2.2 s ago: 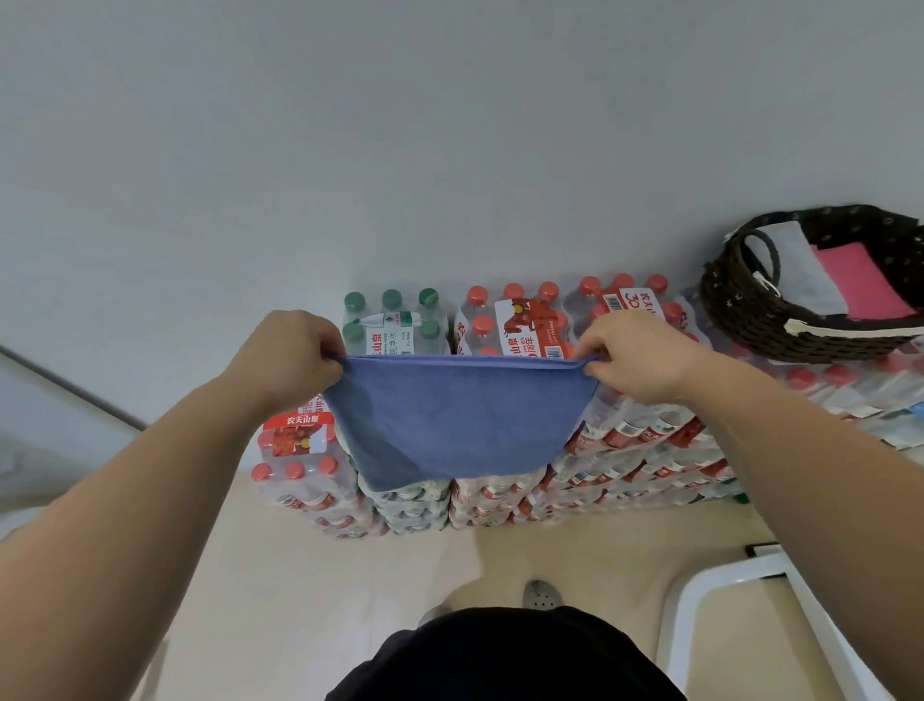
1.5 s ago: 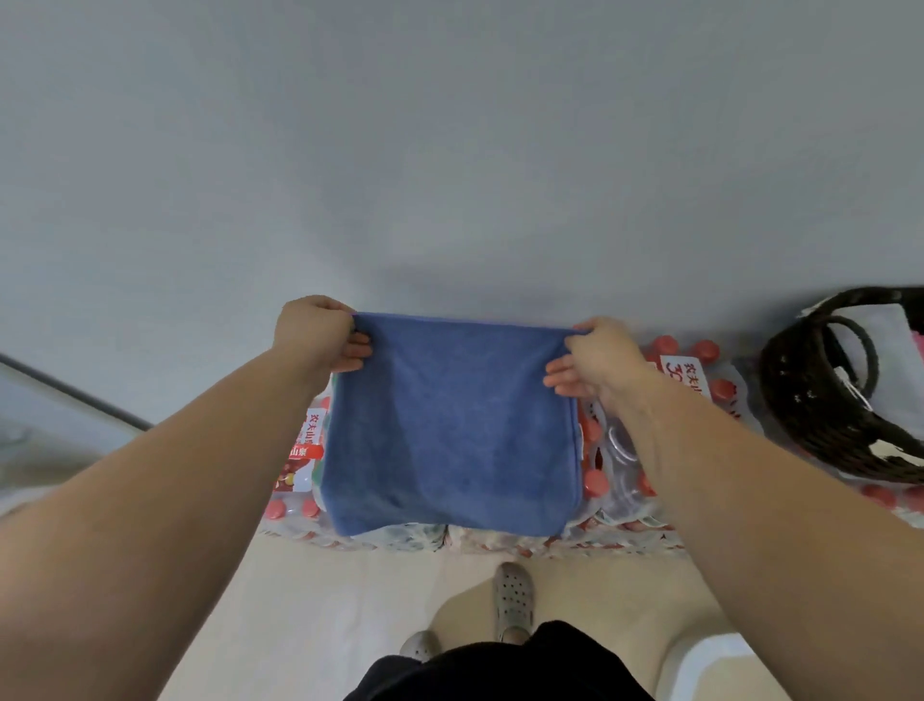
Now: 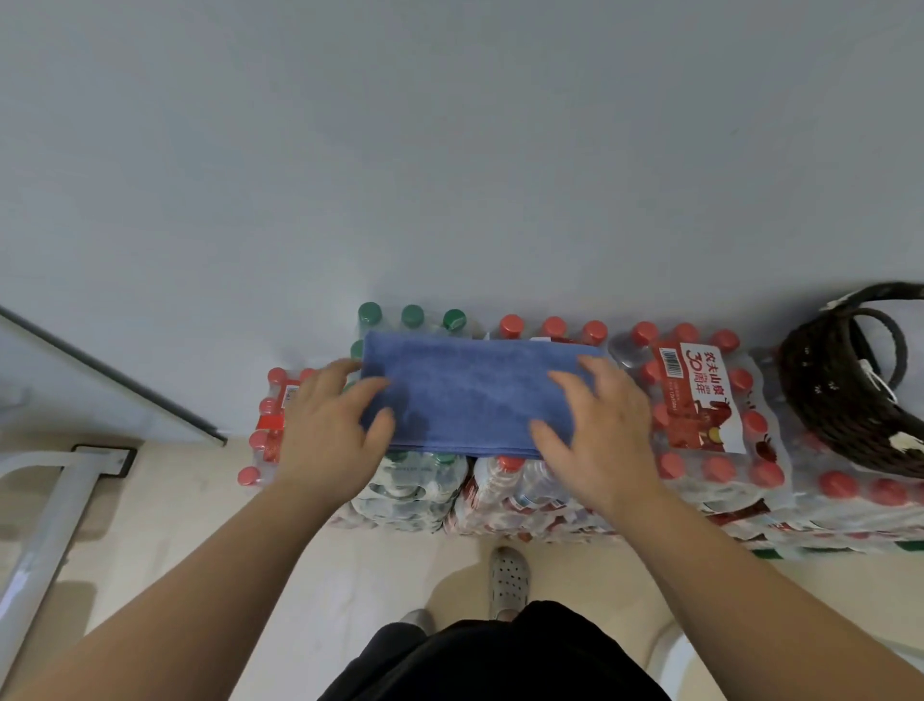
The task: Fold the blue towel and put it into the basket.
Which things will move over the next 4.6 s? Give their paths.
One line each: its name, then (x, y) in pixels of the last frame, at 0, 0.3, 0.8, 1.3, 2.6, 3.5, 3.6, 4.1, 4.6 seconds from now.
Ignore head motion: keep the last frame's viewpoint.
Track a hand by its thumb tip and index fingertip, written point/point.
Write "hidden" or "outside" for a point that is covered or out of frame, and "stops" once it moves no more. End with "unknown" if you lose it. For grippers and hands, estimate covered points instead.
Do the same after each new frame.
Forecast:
blue towel: (476, 395) (478, 393) (492, 395) (475, 394) (501, 383) (569, 391) (572, 390) (561, 391) (553, 394)
left hand: (383, 408)/(380, 386) (448, 384)/(424, 336) (453, 386)/(427, 335) (386, 375)/(357, 367) (442, 344)/(440, 317) (575, 377)/(560, 348) (583, 387)/(549, 334) (595, 415)/(556, 346) (561, 411)/(500, 355)
right hand: (536, 420)/(553, 378) (473, 390)/(494, 338) (521, 391)/(552, 336) (443, 396)/(487, 342) (542, 390)/(552, 347) (589, 414)/(580, 384) (596, 412)/(590, 387) (582, 408)/(578, 347) (561, 367)/(552, 325)

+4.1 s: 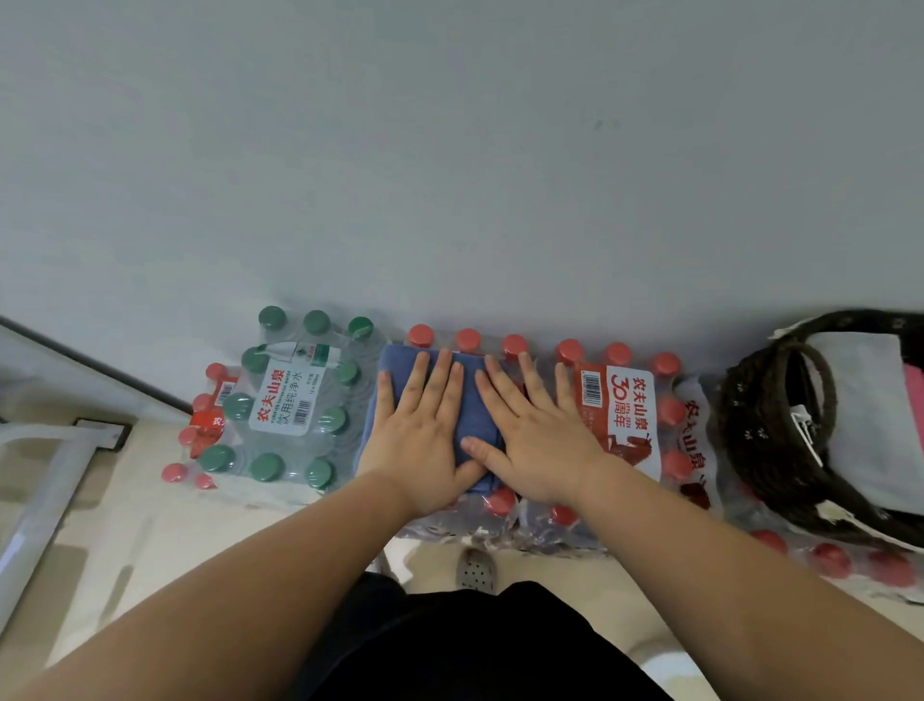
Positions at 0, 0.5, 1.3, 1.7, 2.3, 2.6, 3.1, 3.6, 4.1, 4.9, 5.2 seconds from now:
blue towel: (450, 416) (438, 420) (444, 458) (444, 458) (449, 389) (451, 378) (452, 394) (444, 386) (448, 391) (447, 393) (450, 406)
left hand: (485, 446)/(456, 364) (434, 443)/(387, 373) (441, 468)/(416, 368) (424, 467)/(422, 372) (426, 358)/(424, 338) (412, 363)/(418, 350) (459, 450)/(442, 353) (443, 463)/(442, 369) (442, 364)/(437, 313) (442, 371)/(441, 315) (432, 408)/(445, 360)
right hand: (465, 439)/(480, 367) (450, 391)/(449, 342) (460, 486)/(487, 426) (465, 460)/(479, 351) (474, 370)/(481, 338) (465, 411)/(472, 320) (458, 464)/(472, 401) (421, 388)/(461, 333) (451, 382)/(479, 327) (444, 388)/(482, 338) (451, 418)/(497, 379)

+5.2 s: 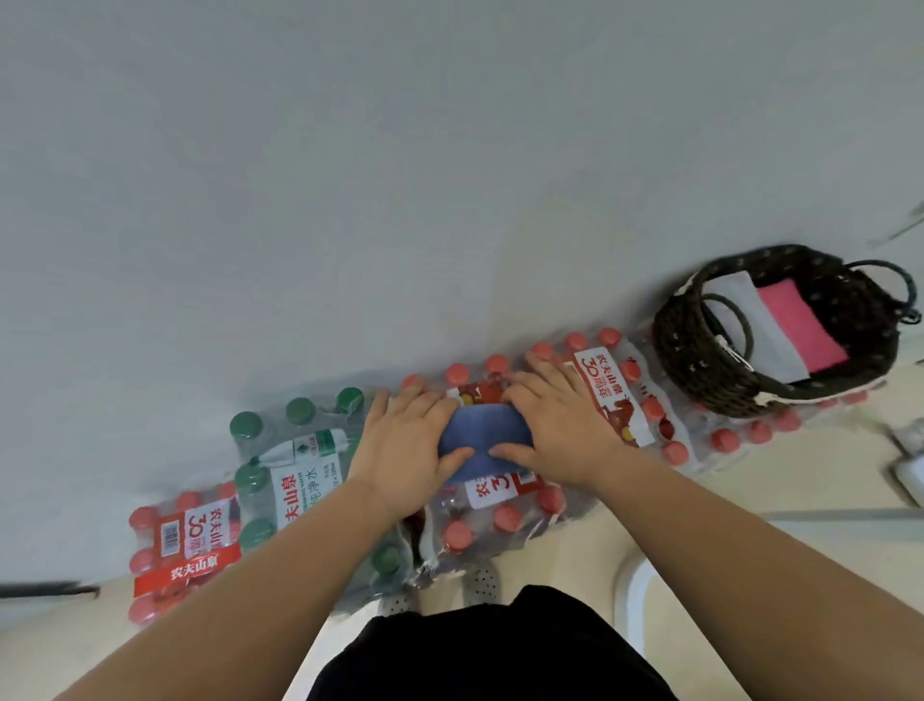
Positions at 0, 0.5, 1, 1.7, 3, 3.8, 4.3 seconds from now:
blue towel: (481, 438) (506, 439) (730, 365) (912, 284) (804, 321) (799, 324) (845, 335)
left hand: (472, 446)/(456, 399) (478, 448)/(476, 422) (677, 377)/(660, 345) (886, 310)/(843, 270) (788, 351)/(745, 278) (781, 355)/(738, 283) (807, 314)/(759, 236)
right hand: (491, 447)/(506, 398) (526, 451)/(509, 385) (740, 352)/(726, 276) (887, 232)/(877, 205) (782, 334)/(758, 281) (777, 338)/(742, 289) (831, 303)/(789, 251)

